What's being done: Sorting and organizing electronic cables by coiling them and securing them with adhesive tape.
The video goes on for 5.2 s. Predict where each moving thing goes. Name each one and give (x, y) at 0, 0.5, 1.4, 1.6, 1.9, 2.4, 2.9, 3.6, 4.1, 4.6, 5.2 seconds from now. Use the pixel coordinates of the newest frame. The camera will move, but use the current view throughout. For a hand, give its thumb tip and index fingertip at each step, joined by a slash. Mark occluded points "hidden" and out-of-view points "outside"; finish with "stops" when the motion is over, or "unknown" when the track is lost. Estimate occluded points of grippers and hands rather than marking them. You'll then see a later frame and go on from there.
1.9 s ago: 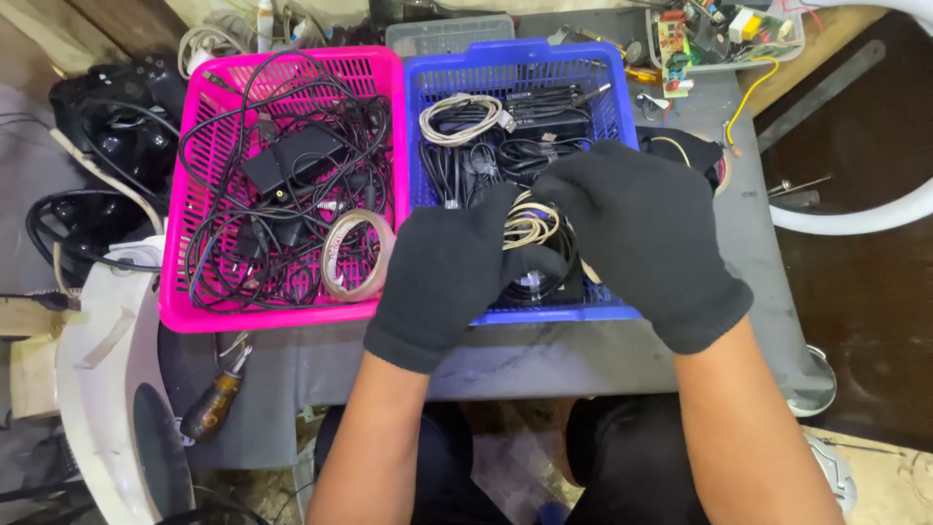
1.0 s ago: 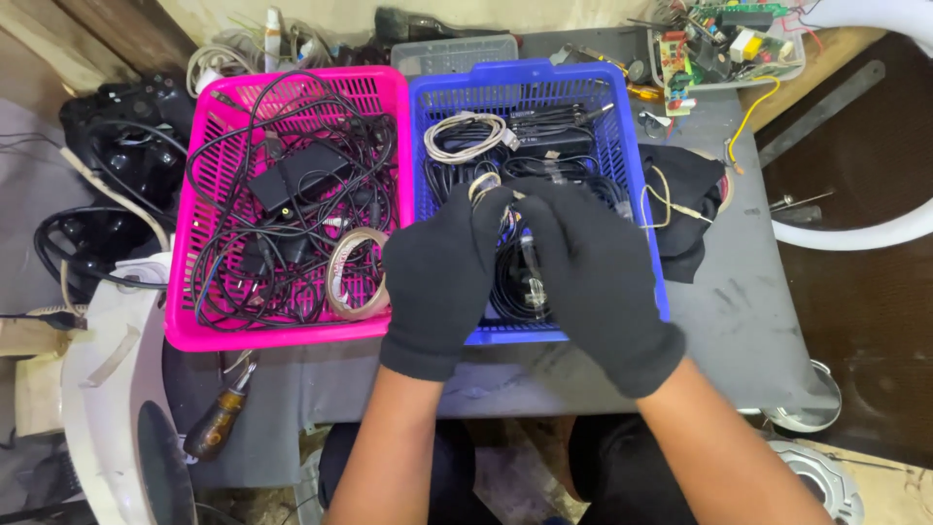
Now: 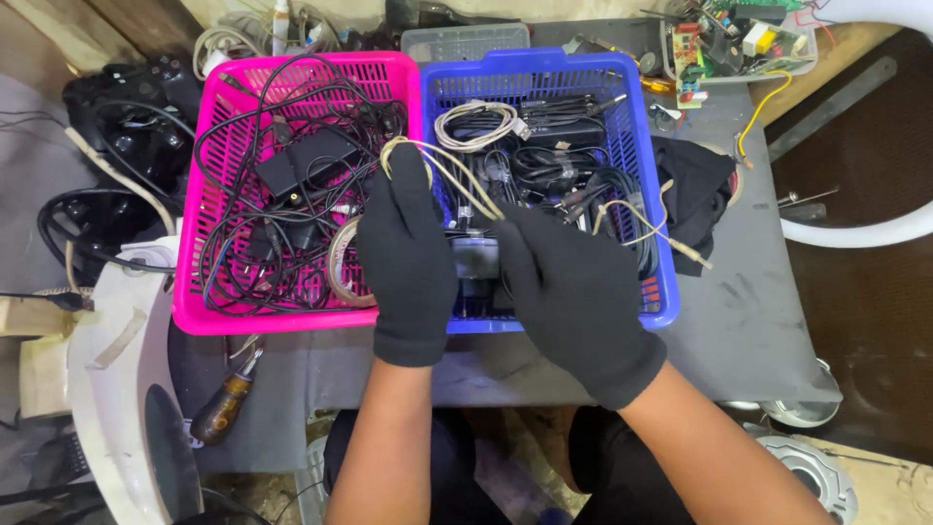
beige audio cable: (459, 175) (415, 190) (370, 218) (387, 224) (393, 242) (440, 199) (498, 209) (527, 221) (505, 215) (445, 234) (455, 237)
left hand: (404, 168)/(422, 162) (256, 156)/(323, 186) (331, 172)/(342, 195) (343, 171)/(352, 222) (335, 158)/(350, 222) (468, 169)/(495, 215) (540, 198)/(547, 167) (576, 240)/(542, 233) (529, 243)/(513, 253) (432, 190)/(448, 235) (427, 196)/(447, 239)
right hand: (507, 233)/(494, 219) (528, 212)/(559, 251) (475, 297)/(511, 312) (476, 290)/(516, 306) (483, 282)/(528, 297) (558, 188)/(561, 229) (549, 198)/(535, 200) (577, 191)/(548, 222) (536, 246)/(536, 229) (486, 267)/(497, 212) (468, 262)/(481, 199)

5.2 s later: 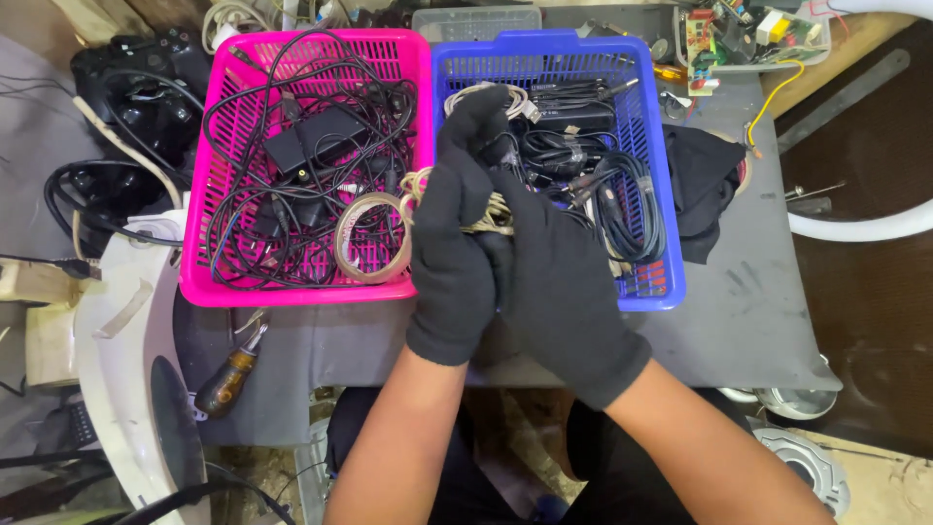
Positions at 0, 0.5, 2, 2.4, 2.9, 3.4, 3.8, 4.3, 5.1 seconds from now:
beige audio cable: (474, 213) (491, 223) (523, 198) (536, 218) (539, 222) (530, 205) stops
roll of clear tape: (373, 238) (373, 238) (373, 238) (373, 238) (373, 238) (373, 238) (377, 229) (374, 223) (373, 192)
left hand: (449, 168)/(467, 213) (470, 163)/(491, 213) (553, 233)/(575, 181) (506, 214)/(523, 201) (535, 223)/(531, 200) (387, 187)/(396, 170) (410, 252)/(402, 229) (388, 252)/(377, 264) (393, 241)/(402, 215)
right hand: (484, 239)/(499, 176) (522, 242)/(528, 217) (560, 214)/(572, 218) (542, 221)/(549, 246) (562, 175)/(586, 238) (570, 169)/(603, 229) (575, 165)/(599, 229) (571, 172)/(602, 236) (564, 175)/(590, 237)

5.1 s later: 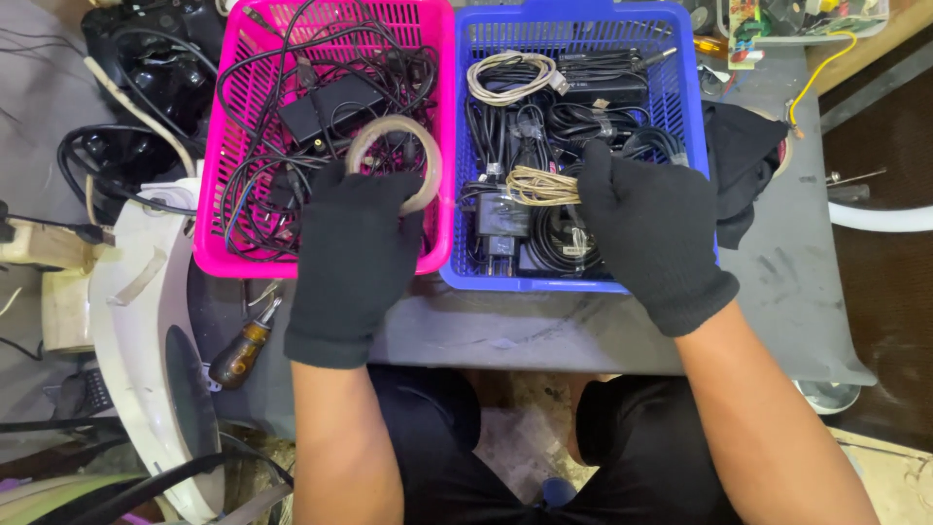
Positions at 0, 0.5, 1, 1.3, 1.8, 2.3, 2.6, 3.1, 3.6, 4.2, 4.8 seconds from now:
beige audio cable: (551, 187) (549, 191) (549, 193) (548, 194) (549, 197) (547, 195) (547, 193) (545, 194) (537, 219) (512, 206) (535, 214)
roll of clear tape: (394, 165) (406, 174) (404, 176) (404, 178) (388, 169) (385, 150) (391, 143) (374, 132) (434, 150) (534, 173) (585, 183)
left hand: (412, 217)/(423, 190) (427, 187)/(429, 194) (434, 195)/(408, 229) (422, 166)/(404, 224) (432, 187)/(392, 226) (445, 193)/(411, 223) (437, 194)/(420, 211) (429, 190)/(417, 167) (498, 232)/(486, 191) (557, 244)/(568, 229) (570, 235)/(567, 254)
right hand: (595, 152)/(619, 219) (590, 155)/(615, 216) (591, 156)/(616, 219) (588, 159)/(612, 215) (588, 160)/(617, 219) (587, 160)/(611, 216) (584, 159)/(609, 214) (583, 161)/(608, 213) (562, 192)/(576, 210) (569, 198)/(565, 212) (579, 236)/(578, 247)

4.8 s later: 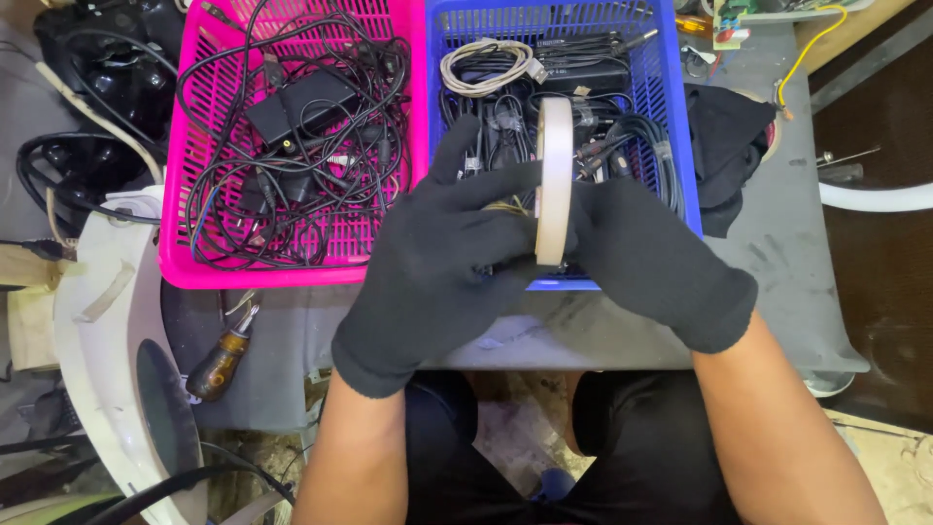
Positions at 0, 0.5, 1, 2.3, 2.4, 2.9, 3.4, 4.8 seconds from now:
beige audio cable: (513, 210) (519, 220) hidden (509, 226) (512, 226) (499, 243) (515, 228) (539, 126)
roll of clear tape: (554, 181) (565, 196) (581, 192) (482, 157) (481, 153) (489, 155) (517, 168) (486, 202)
left hand: (541, 236)/(538, 257) (542, 256)/(542, 273) (538, 236)/(559, 240) (515, 230)/(515, 199) (516, 229)/(521, 197) (527, 250)/(519, 207) (497, 291)/(530, 171) (515, 205)/(499, 213)
right hand: (559, 231)/(559, 243) (564, 223)/(526, 224) (565, 173)/(559, 164) (534, 236)/(495, 194) (553, 235)/(546, 230) (548, 201)/(566, 219) (577, 223)/(572, 198) (582, 137)/(595, 216)

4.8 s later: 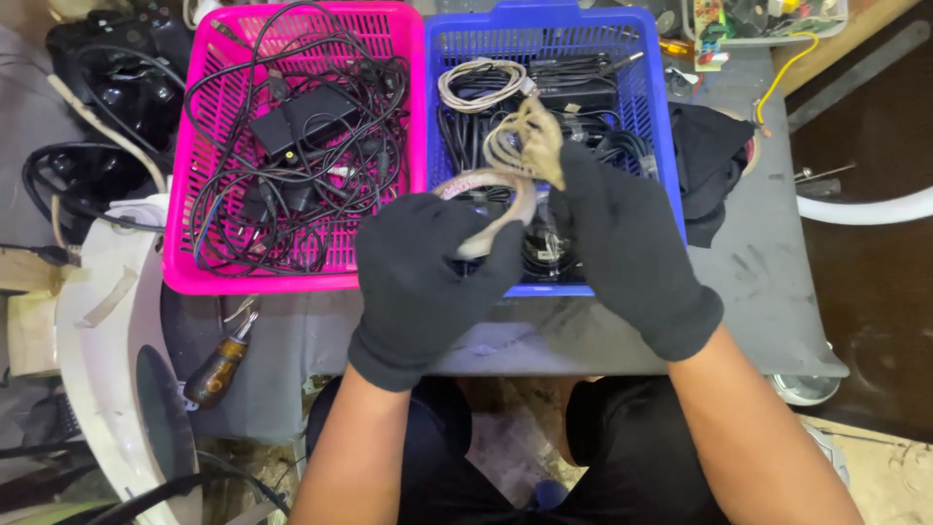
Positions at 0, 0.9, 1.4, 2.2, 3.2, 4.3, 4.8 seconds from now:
beige audio cable: (532, 143) (543, 121) (532, 134) (545, 126) (525, 133) (462, 173) (509, 166)
roll of clear tape: (483, 213) (481, 208) (493, 204) (443, 197) (490, 217) (430, 222) (436, 244)
left hand: (510, 216)/(495, 223) (514, 219)/(485, 233) (530, 206)/(491, 186) (505, 214)/(523, 164) (509, 228)/(521, 182) (475, 188)/(478, 193) (495, 226)/(501, 198)
right hand: (572, 153)/(585, 227) (568, 152)/(545, 165) (557, 158)/(573, 204) (575, 149)/(568, 172) (564, 165)/(544, 127) (522, 200)/(518, 211) (549, 202)/(567, 244)

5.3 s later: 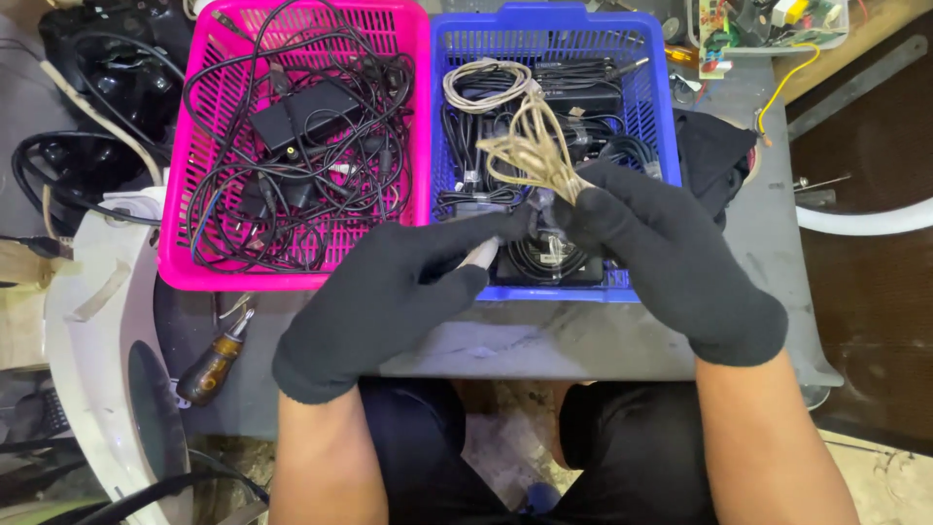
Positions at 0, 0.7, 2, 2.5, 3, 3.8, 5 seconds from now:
beige audio cable: (539, 157) (482, 165) (542, 154) (536, 155) (541, 177) (539, 163) (462, 183)
roll of clear tape: (478, 257) hidden (490, 242) (484, 235) (498, 237) (514, 206) (543, 201)
left hand: (475, 277)/(524, 217) (513, 206)/(475, 257) (521, 235)/(532, 188) (514, 225)/(518, 197) (521, 229)/(532, 215) (524, 228)/(528, 140) (484, 188)/(421, 234)
right hand: (583, 192)/(575, 235) (549, 206)/(513, 150) (575, 170)/(581, 144) (583, 175)/(571, 151) (555, 206)/(577, 181) (561, 188)/(567, 138) (547, 216)/(537, 198)

